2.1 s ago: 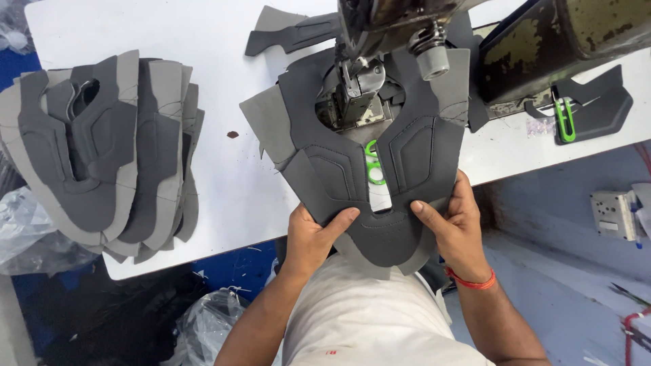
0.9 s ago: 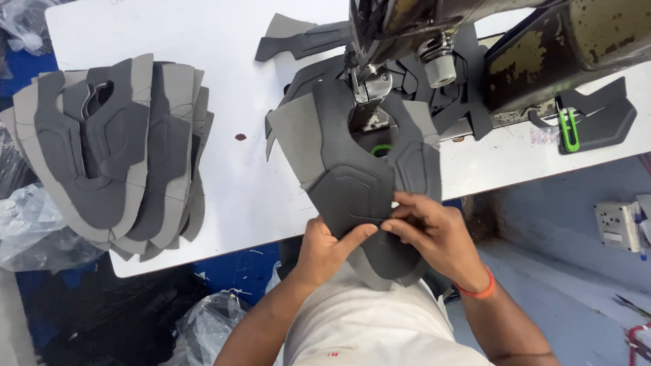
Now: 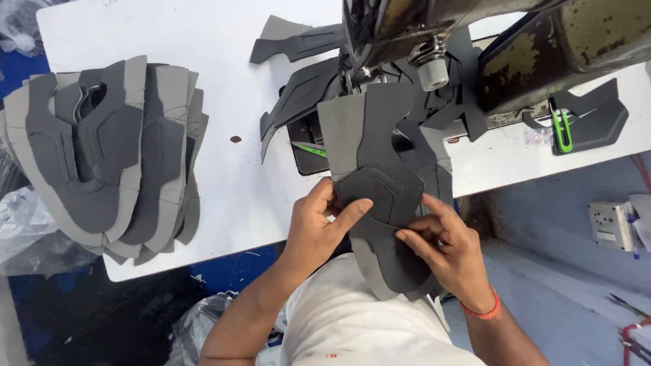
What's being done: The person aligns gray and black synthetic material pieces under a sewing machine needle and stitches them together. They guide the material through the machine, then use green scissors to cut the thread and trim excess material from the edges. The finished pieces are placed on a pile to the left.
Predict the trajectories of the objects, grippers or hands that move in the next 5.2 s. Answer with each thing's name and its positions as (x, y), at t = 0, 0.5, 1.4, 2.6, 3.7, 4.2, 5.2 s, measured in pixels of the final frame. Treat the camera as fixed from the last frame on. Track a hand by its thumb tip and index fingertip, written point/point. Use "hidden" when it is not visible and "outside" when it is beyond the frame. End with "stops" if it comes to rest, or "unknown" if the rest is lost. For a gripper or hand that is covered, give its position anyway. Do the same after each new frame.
gray and black shoe upper: (387, 191) (387, 191) (384, 171) (374, 135) (368, 118) (365, 109) (347, 102)
left hand: (367, 203)/(353, 199) (365, 191)/(357, 189) (351, 161)/(354, 171) (344, 98)/(348, 113) (348, 81)/(336, 83) (345, 114)/(314, 80) (331, 76)/(324, 32)
right hand: (406, 236)/(418, 196) (404, 235)/(420, 195) (403, 224)/(414, 183) (399, 170)/(410, 125) (389, 127)/(401, 86) (382, 110)/(395, 103) (365, 101)/(380, 109)

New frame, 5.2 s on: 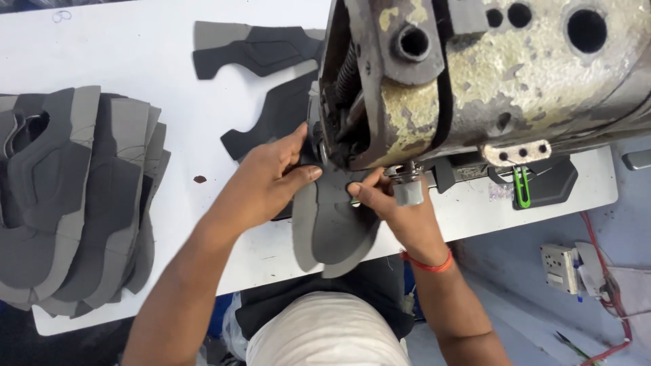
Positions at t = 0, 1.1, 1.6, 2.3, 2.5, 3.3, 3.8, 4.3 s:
gray and black shoe upper: (334, 193) (310, 187) (309, 199) (309, 185) (311, 184) (326, 189) (325, 189) (323, 176)
left hand: (318, 170)/(311, 120) (327, 194)/(309, 125) (324, 196)/(321, 125) (316, 173)/(316, 100) (312, 165)/(316, 97) (315, 164)/(319, 90) (315, 160)/(323, 93) (311, 176)/(299, 135)
right hand: (351, 189)/(366, 197) (340, 189)/(342, 200) (359, 174)/(364, 175) (358, 171)/(361, 163) (355, 300)/(339, 304) (364, 203)/(355, 196) (344, 221)/(343, 216) (404, 171)/(403, 157)

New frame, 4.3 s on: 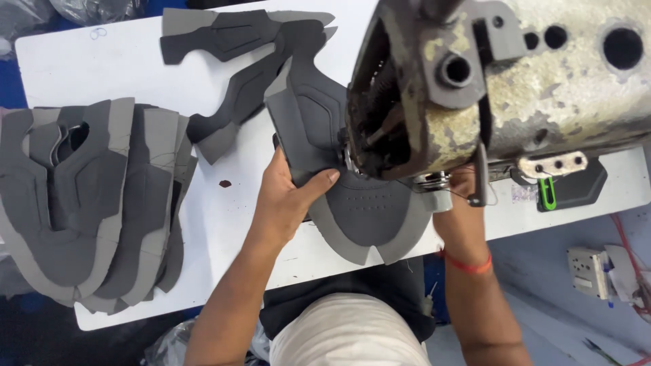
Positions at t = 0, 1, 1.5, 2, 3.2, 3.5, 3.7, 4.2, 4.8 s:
gray and black shoe upper: (346, 173) (336, 153) (335, 153) (345, 177) stops
gray and black shoe upper: (259, 66) (259, 66) (259, 66) (269, 79) (188, 69) (171, 195) (194, 228) (228, 219) (138, 69)
green scissors: (367, 238) (367, 238) (367, 238) (338, 223) (355, 255) (329, 309) (284, 317) (284, 283) (356, 227)
left hand: (333, 173)/(321, 132) (330, 166)/(306, 139) (329, 166)/(308, 137) (297, 138)/(270, 82) (181, 73)/(178, 61) (171, 214)/(136, 180) (199, 246)/(167, 213) (223, 249)/(210, 214) (184, 159)/(178, 163)
right hand: (425, 169)/(424, 155) (412, 164)/(420, 141) (426, 178)/(422, 157) (367, 244)/(370, 222) (375, 272)/(383, 266) (344, 359)/(352, 323) outside/(315, 335) (312, 335)/(307, 315) (370, 256)/(379, 242)

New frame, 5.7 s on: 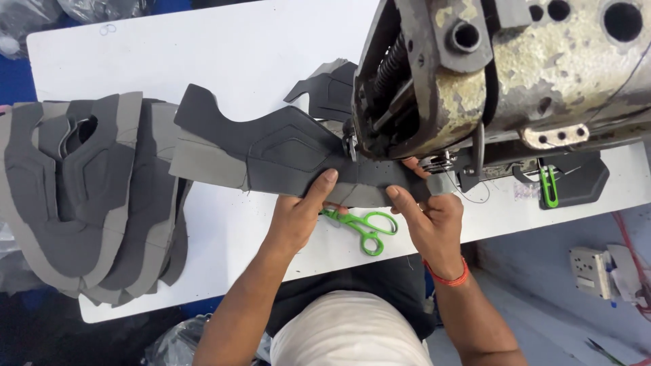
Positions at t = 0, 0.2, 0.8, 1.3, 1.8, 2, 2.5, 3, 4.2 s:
gray and black shoe upper: (325, 158) (329, 157) (309, 125) (310, 139) (319, 144) stops
small black overlay strip: hidden hidden hidden hidden hidden hidden hidden (373, 243) (335, 200)
gray and black shoe upper: (69, 191) (69, 191) (69, 191) (69, 191) (69, 191) (69, 191) (69, 191) (69, 191) (49, 217)
left hand: (331, 172)/(340, 174) (333, 172)/(342, 176) (329, 138)/(340, 152) (333, 158)/(335, 170) (339, 253)/(335, 251) (336, 243)/(331, 242) (334, 243)/(329, 242) (336, 247)/(329, 246) (22, 211)/outside
right hand: (393, 192)/(396, 190) (395, 186)/(404, 164) (409, 150)/(409, 145) (407, 212)/(403, 211) (448, 186)/(448, 180) (461, 111)/(465, 99) (474, 107)/(481, 104) (408, 250)/(399, 234) (362, 227)/(362, 212)

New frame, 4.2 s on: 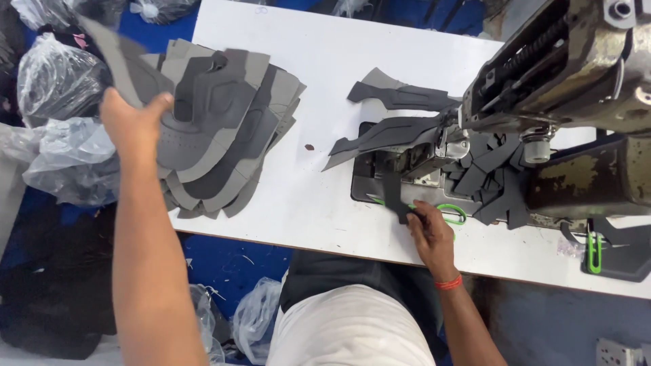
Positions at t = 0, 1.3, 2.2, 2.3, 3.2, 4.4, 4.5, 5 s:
small black overlay strip: (395, 188) (558, 268) (427, 271) (427, 272) (399, 262) (404, 268) (405, 271) (422, 292)
gray and black shoe upper: (178, 112) (449, 243) (454, 248) (454, 248) (412, 231) (416, 236) (417, 237) (425, 244)
left hand: (168, 97)/(134, 95) (427, 248)/(427, 230) (425, 259)/(423, 247) (425, 264)/(423, 250) (389, 253)/(388, 241) (396, 261)/(397, 248) (400, 267)/(402, 261) (413, 280)/(412, 270)
right hand: (411, 219)/(415, 205) (552, 298)/(572, 290) (421, 279)/(427, 262) (421, 280)/(427, 263) (421, 270)/(419, 246) (409, 276)/(411, 258) (411, 276)/(414, 258) (465, 280)/(485, 262)

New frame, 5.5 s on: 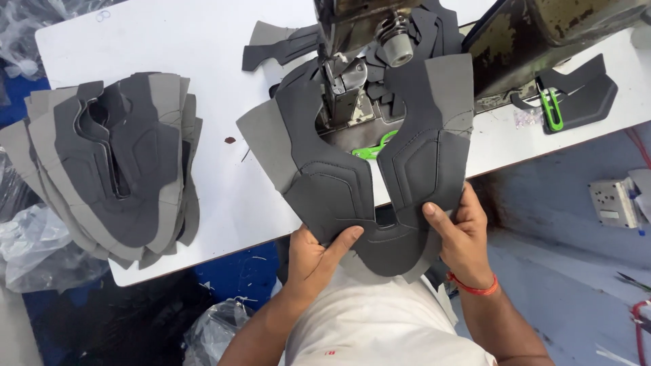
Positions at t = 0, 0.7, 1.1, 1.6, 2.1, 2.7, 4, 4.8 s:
small black overlay strip: (384, 232) (378, 228) (377, 226) (376, 224) (375, 223) (379, 226) (390, 220) (386, 214)
gray and black shoe upper: (376, 183) (369, 179) (368, 178) (367, 177) (365, 175) (366, 178) (391, 183) (390, 184)
left hand: (359, 230)/(358, 219) (348, 222)/(349, 210) (349, 220)/(349, 210) (348, 218)/(346, 204) (346, 217)/(346, 203) (352, 220)/(350, 208) (390, 231)/(387, 217) (367, 180)/(360, 180)
right hand: (429, 204)/(435, 179) (416, 200)/(421, 178) (414, 200)/(420, 177) (412, 198)/(419, 176) (412, 197)/(420, 177) (420, 195)/(429, 162) (410, 227)/(415, 199) (404, 226)/(411, 198)

